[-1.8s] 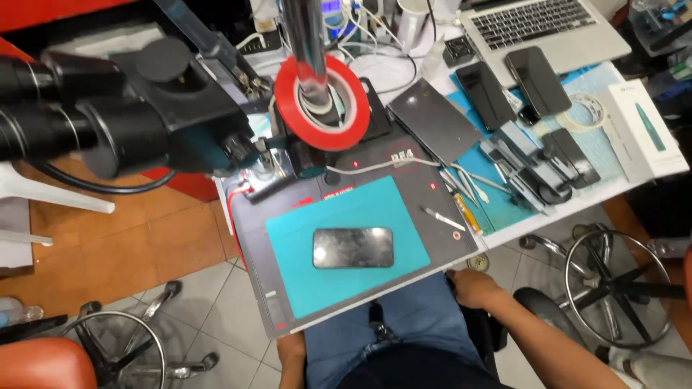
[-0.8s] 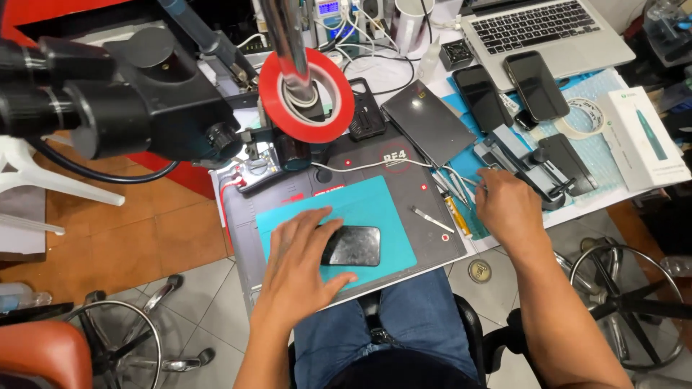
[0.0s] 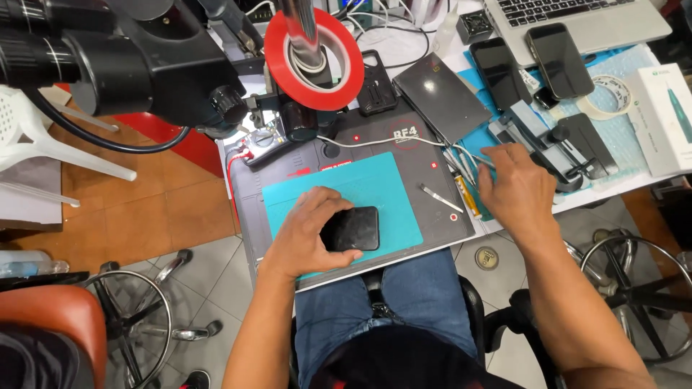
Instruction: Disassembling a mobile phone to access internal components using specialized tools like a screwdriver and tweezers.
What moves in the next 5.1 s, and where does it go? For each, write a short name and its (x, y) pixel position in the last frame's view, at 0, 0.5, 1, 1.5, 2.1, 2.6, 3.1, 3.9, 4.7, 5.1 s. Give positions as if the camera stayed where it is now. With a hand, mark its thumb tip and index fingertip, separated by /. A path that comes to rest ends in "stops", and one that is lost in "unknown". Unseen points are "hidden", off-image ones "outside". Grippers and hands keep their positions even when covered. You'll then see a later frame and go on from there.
left hand: (364, 256)/(353, 210) (366, 258)/(355, 213) (347, 261)/(339, 204) (344, 248)/(326, 189) (350, 245)/(325, 180) (351, 243)/(323, 180) (352, 264)/(318, 200) (310, 221)/(322, 218) (309, 219)/(318, 212) (306, 220)/(317, 217)
right hand: (483, 173)/(482, 157) (376, 260)/(369, 212) (387, 261)/(382, 209) (387, 259)/(375, 210) (389, 261)/(376, 217) (397, 251)/(380, 209) (403, 203)/(380, 208) (491, 182)/(496, 168) (504, 192)/(503, 179) (485, 183)/(478, 173)

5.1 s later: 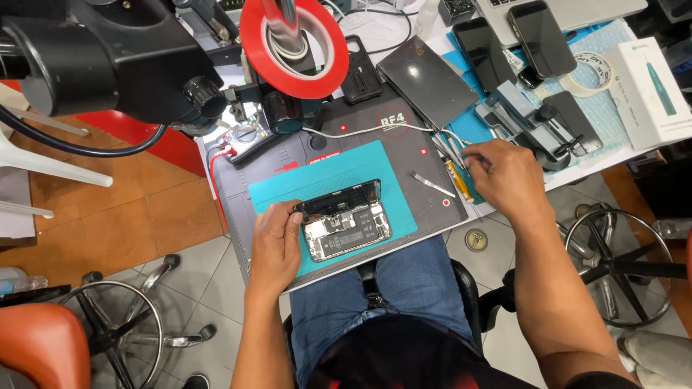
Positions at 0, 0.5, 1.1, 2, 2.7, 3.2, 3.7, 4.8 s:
gray precision screwdriver: (446, 150) (443, 151) (469, 168) (432, 187) (414, 194) stops
silver precision screwdriver: (475, 146) (475, 146) (475, 146) (475, 146) (476, 144) (454, 143) (453, 156) (467, 175)
right hand: (473, 162)/(466, 152) (457, 157)/(454, 147) (481, 188)/(487, 189) (446, 210)/(446, 205) (492, 152)/(487, 139) (484, 150)/(480, 140) (477, 159)/(472, 144) (463, 158)/(456, 147)

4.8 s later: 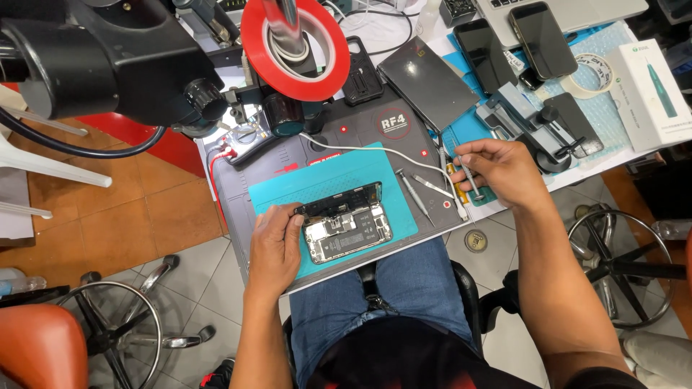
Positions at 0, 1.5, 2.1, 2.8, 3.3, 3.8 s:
gray precision screwdriver: (414, 194) (385, 216) (365, 215) stops
silver precision screwdriver: (469, 177) (471, 150) stops
right hand: (465, 160)/(458, 149) (380, 220)/(384, 202) (357, 219)/(357, 203) (348, 221)/(345, 209) (356, 216)/(350, 204) (363, 215)/(362, 200)

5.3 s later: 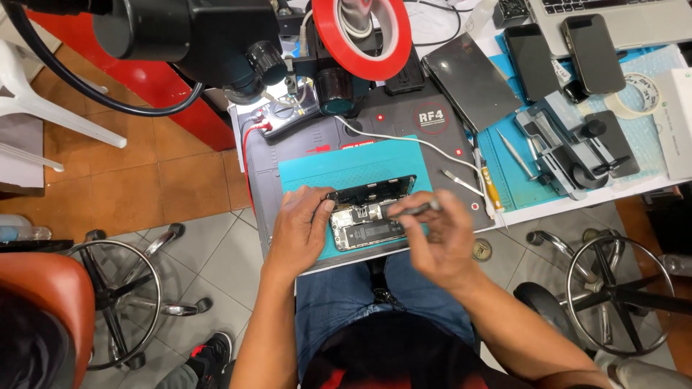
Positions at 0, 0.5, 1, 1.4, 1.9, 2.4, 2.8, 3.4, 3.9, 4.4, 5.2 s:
gray precision screwdriver: (413, 211) (391, 208) (390, 210) (393, 213) (394, 213) (408, 204) (437, 95) (440, 96) (399, 202) (381, 200) (375, 203)
right hand: (406, 218)/(446, 186) (390, 214)/(398, 189) (382, 220)/(387, 198) (384, 217)/(382, 210) (388, 214)/(391, 197) (413, 206)/(422, 182) (427, 107)/(434, 82) (430, 113)/(438, 78) (396, 210)/(421, 177) (379, 205)/(388, 182) (367, 204)/(363, 191)

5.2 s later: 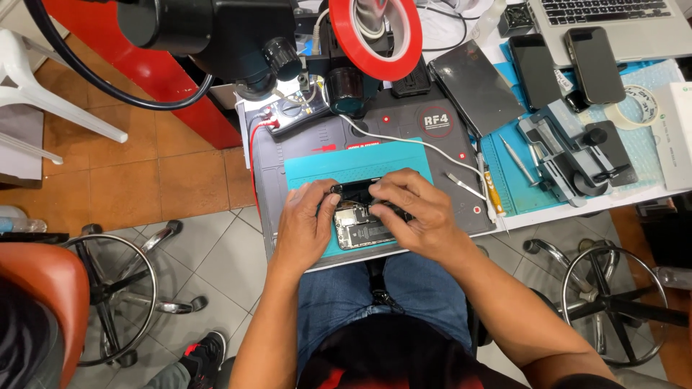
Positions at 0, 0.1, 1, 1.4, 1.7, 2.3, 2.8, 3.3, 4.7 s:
gray precision screwdriver: (384, 200) (385, 198) (394, 198) (476, 129) (424, 84) (475, 110) (389, 201) (385, 205) (394, 203)
right hand: (375, 201)/(372, 188) (377, 198)/(373, 187) (393, 201)/(400, 178) (470, 130)/(464, 121) (414, 108)/(414, 72) (461, 124)/(474, 92) (387, 208)/(401, 177) (377, 214)/(381, 194) (395, 203)/(395, 186)

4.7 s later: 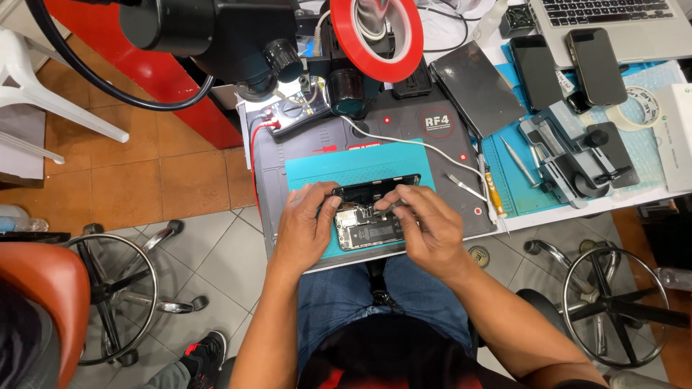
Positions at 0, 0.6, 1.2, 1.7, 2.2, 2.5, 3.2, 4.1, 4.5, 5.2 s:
gray precision screwdriver: (394, 205) (442, 88) (446, 87) (381, 205) (374, 201) (371, 203) (372, 202) (476, 131) (428, 87) (466, 106)
right hand: (394, 205)/(394, 189) (429, 106)/(441, 64) (444, 96)/(443, 65) (375, 212)/(394, 182) (368, 209)/(378, 183) (362, 206)/(363, 191) (362, 206)/(362, 189) (464, 134)/(455, 126) (414, 110)/(420, 68) (452, 119)/(460, 89)

